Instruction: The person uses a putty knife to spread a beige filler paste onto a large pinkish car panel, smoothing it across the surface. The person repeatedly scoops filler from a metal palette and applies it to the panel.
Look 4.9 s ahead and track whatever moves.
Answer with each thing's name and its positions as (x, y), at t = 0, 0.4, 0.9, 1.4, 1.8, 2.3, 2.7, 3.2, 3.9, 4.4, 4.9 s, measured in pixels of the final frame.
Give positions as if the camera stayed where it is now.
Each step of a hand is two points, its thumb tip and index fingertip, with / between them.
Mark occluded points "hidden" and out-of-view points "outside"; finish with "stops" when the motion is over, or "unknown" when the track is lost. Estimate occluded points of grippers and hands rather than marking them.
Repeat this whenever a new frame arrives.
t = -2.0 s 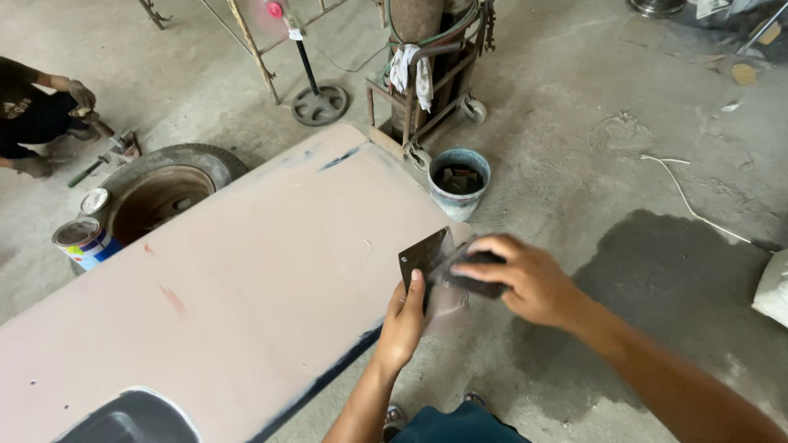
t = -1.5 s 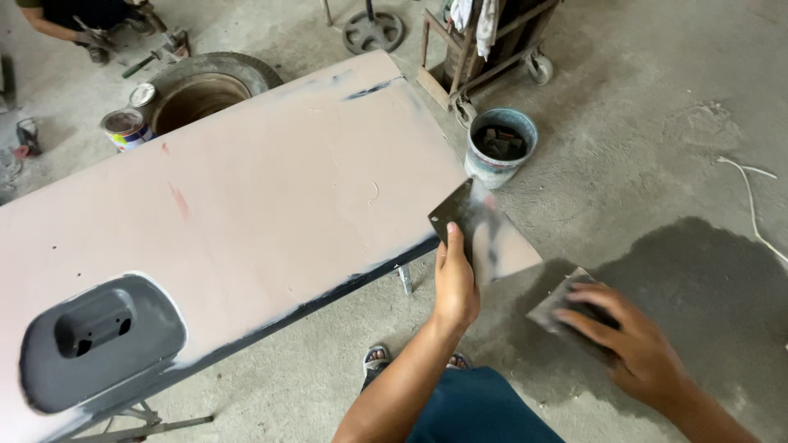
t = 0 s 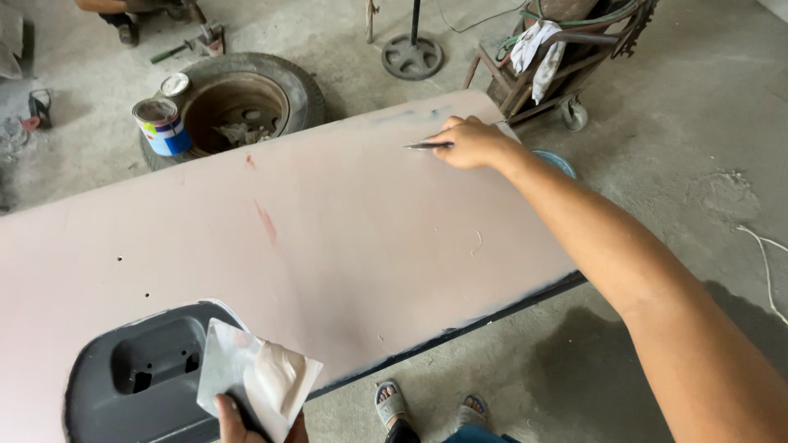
metal palette with beige filler: (259, 379) (258, 363) (299, 349) (271, 371) (242, 375) (261, 363) (282, 360) (381, 323) (307, 372) (320, 362) (328, 372)
dark flat putty knife: (430, 146) (449, 198) (494, 344) (441, 169) (421, 140) (461, 283) (484, 358) (455, 376) (416, 152) (453, 277) (496, 371)
left hand: (213, 391)/(245, 362) (215, 382)/(242, 348) (258, 366)/(282, 336) (228, 386)/(253, 350) (198, 393)/(225, 359) (219, 385)/(243, 349) (241, 385)/(266, 350) (364, 335)/(371, 317) (279, 359)/(308, 337) (291, 348)/(324, 340) (294, 356)/(330, 344)
right hand: (438, 156)/(429, 145) (458, 212)/(436, 197) (500, 378)/(467, 347) (448, 186)/(438, 167) (428, 151)/(421, 141) (477, 319)/(440, 286) (487, 392)/(456, 357) (471, 403)/(423, 389) (425, 159)/(409, 152) (468, 312)/(435, 277) (497, 396)/(467, 361)

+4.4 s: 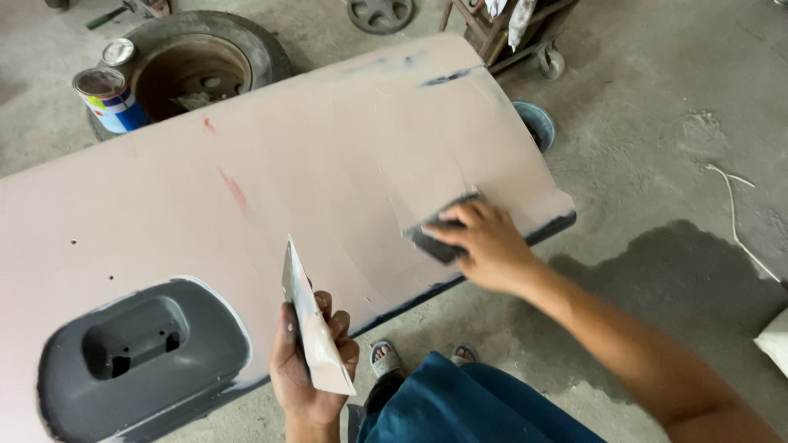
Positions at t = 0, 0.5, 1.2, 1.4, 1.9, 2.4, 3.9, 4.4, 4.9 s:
metal palette with beige filler: (314, 322) (324, 330) (257, 351) (254, 349) (254, 351) (269, 347) (320, 287) (327, 287) (358, 299)
dark flat putty knife: (443, 229) (491, 317) (394, 91) (387, 103) (416, 202) (453, 306) (444, 96) (456, 151) (498, 273)
left hand: (282, 311)/(316, 299) (286, 318)/(323, 302) (223, 348)/(246, 322) (220, 345)/(244, 320) (219, 352)/(242, 322) (231, 348)/(259, 316) (286, 289)/(306, 260) (293, 296)/(314, 264) (323, 311)/(346, 281)
right hand: (460, 262)/(425, 230) (493, 341)/(462, 310) (401, 102)/(395, 93) (395, 116)/(384, 106) (438, 225)/(400, 210) (466, 338)/(433, 309) (447, 108)/(436, 94) (464, 171)/(443, 156) (500, 310)/(479, 279)

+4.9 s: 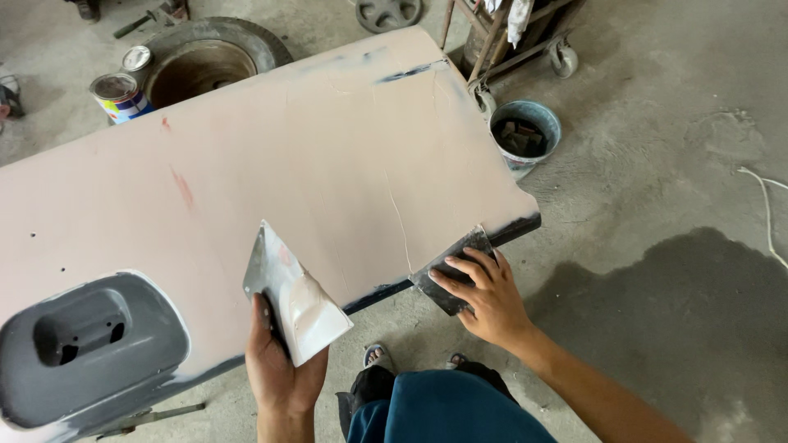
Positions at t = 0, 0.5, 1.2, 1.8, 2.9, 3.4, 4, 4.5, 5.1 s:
metal palette with beige filler: (293, 293) (274, 303) (229, 312) (245, 314) (390, 246) (275, 292) (259, 297) (285, 296) (274, 304)
dark flat putty knife: (454, 271) (457, 179) (391, 90) (428, 235) (452, 292) (443, 90) (445, 133) (468, 265) (456, 117)
left hand: (253, 303)/(283, 275) (234, 310)/(261, 279) (190, 319)/(217, 294) (203, 323)/(233, 293) (360, 251)/(383, 239) (233, 299)/(256, 272) (218, 308)/(242, 283) (244, 308)/(270, 281) (232, 314)/(255, 285)
right hand: (458, 308)/(432, 277) (477, 201)/(444, 173) (395, 102)/(386, 91) (442, 271)/(400, 248) (472, 320)/(420, 304) (451, 101)/(439, 89) (460, 150)/(430, 135) (474, 298)/(444, 269) (461, 139)/(446, 115)

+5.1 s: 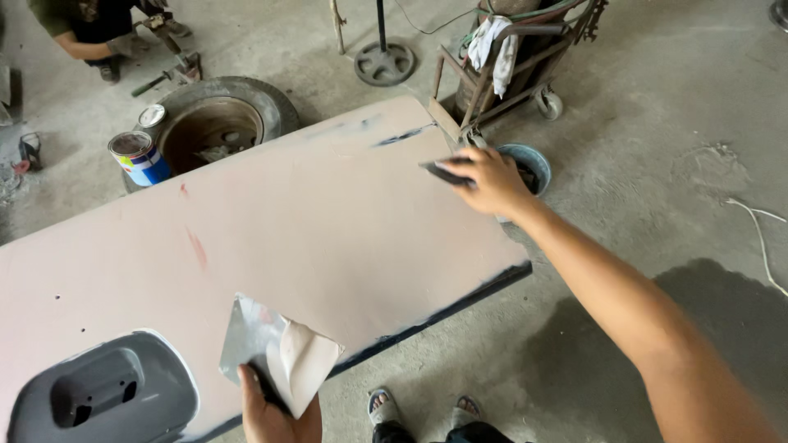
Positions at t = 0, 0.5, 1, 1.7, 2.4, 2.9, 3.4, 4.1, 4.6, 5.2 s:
metal palette with beige filler: (280, 354) (255, 367) (260, 363) (291, 354) (373, 283) (306, 351) (320, 346) (338, 350) (315, 355) (289, 375)
dark flat putty knife: (449, 171) (421, 139) (431, 195) (465, 327) (480, 310) (448, 134) (482, 203) (505, 303) (462, 162) (443, 161)
left hand: (240, 367)/(262, 335) (212, 380)/(235, 357) (219, 378)/(244, 350) (254, 373)/(274, 342) (345, 297)/(373, 281) (278, 362)/(283, 345) (312, 353)/(302, 337) (306, 368)/(324, 343) (279, 370)/(294, 345) (253, 391)/(268, 370)
right hand: (454, 190)/(440, 169) (424, 151)/(416, 136) (442, 217)/(416, 197) (476, 367)/(443, 334) (497, 330)/(453, 312) (450, 144)/(439, 134) (500, 225)/(464, 212) (510, 333)/(481, 314) (466, 184)/(449, 160) (448, 176)/(434, 164)

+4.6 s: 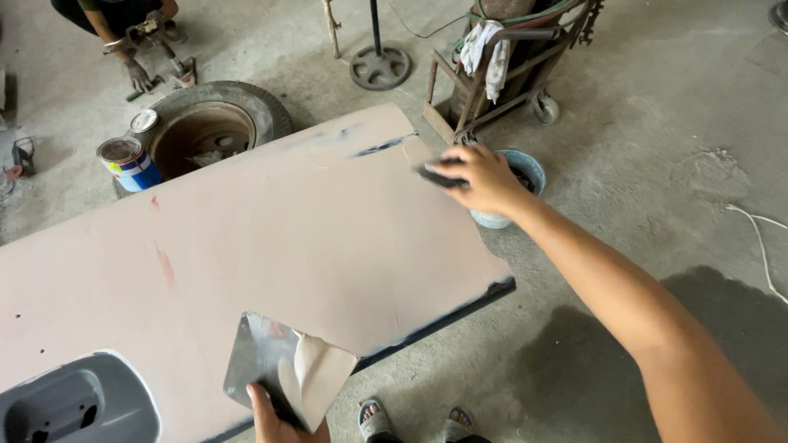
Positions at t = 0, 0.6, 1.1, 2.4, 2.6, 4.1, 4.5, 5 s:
metal palette with beige filler: (288, 370) (263, 390) (277, 382) (311, 356) (290, 374) (289, 374) (265, 390) (265, 381)
dark flat putty knife: (442, 174) (424, 172) (464, 281) (437, 151) (419, 139) (444, 171) (415, 143) (448, 208)
left hand: (249, 387)/(268, 359) (223, 406)/(244, 384) (238, 397)/(261, 366) (275, 376)/(296, 346) (250, 395)/(270, 368) (248, 393)/(267, 363) (223, 412)/(244, 385) (224, 400)/(246, 372)
right hand: (446, 196)/(428, 171) (429, 187)/(415, 174) (471, 318)/(439, 291) (455, 157)/(429, 148) (435, 144)/(411, 139) (461, 181)/(432, 172) (433, 150)/(408, 143) (461, 227)/(423, 222)

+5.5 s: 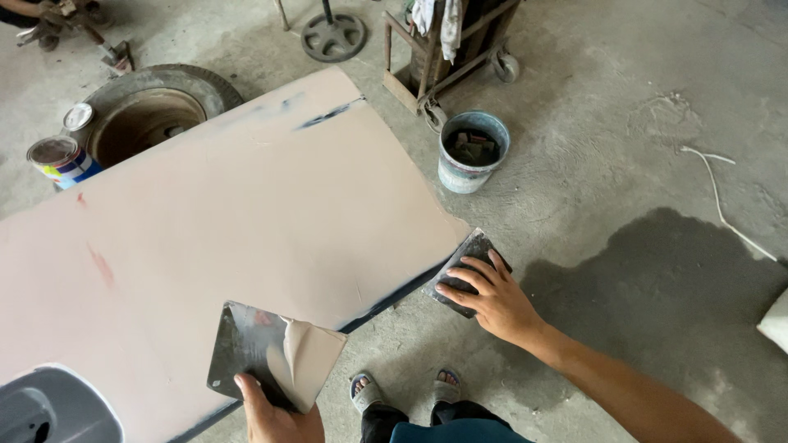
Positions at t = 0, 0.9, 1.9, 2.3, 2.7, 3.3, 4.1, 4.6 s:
metal palette with beige filler: (275, 356) (328, 307) (284, 352) (277, 358) (278, 356) (358, 345) (461, 319) (497, 232)
dark flat putty knife: (468, 273) (494, 226) (386, 113) (389, 130) (467, 222) (507, 289) (570, 294) (596, 208)
left hand: (283, 367)/(272, 350) (297, 327)/(317, 311) (283, 367)/(262, 362) (297, 372)/(254, 367) (299, 373)/(247, 370) (325, 362)/(350, 350) (424, 317)/(458, 305) (480, 229)/(487, 239)
right hand: (472, 299)/(438, 288) (497, 250)/(460, 234) (406, 115)/(377, 112) (413, 131)/(380, 133) (472, 244)/(434, 238) (517, 314)/(485, 291) (589, 316)/(568, 290) (620, 216)/(589, 191)

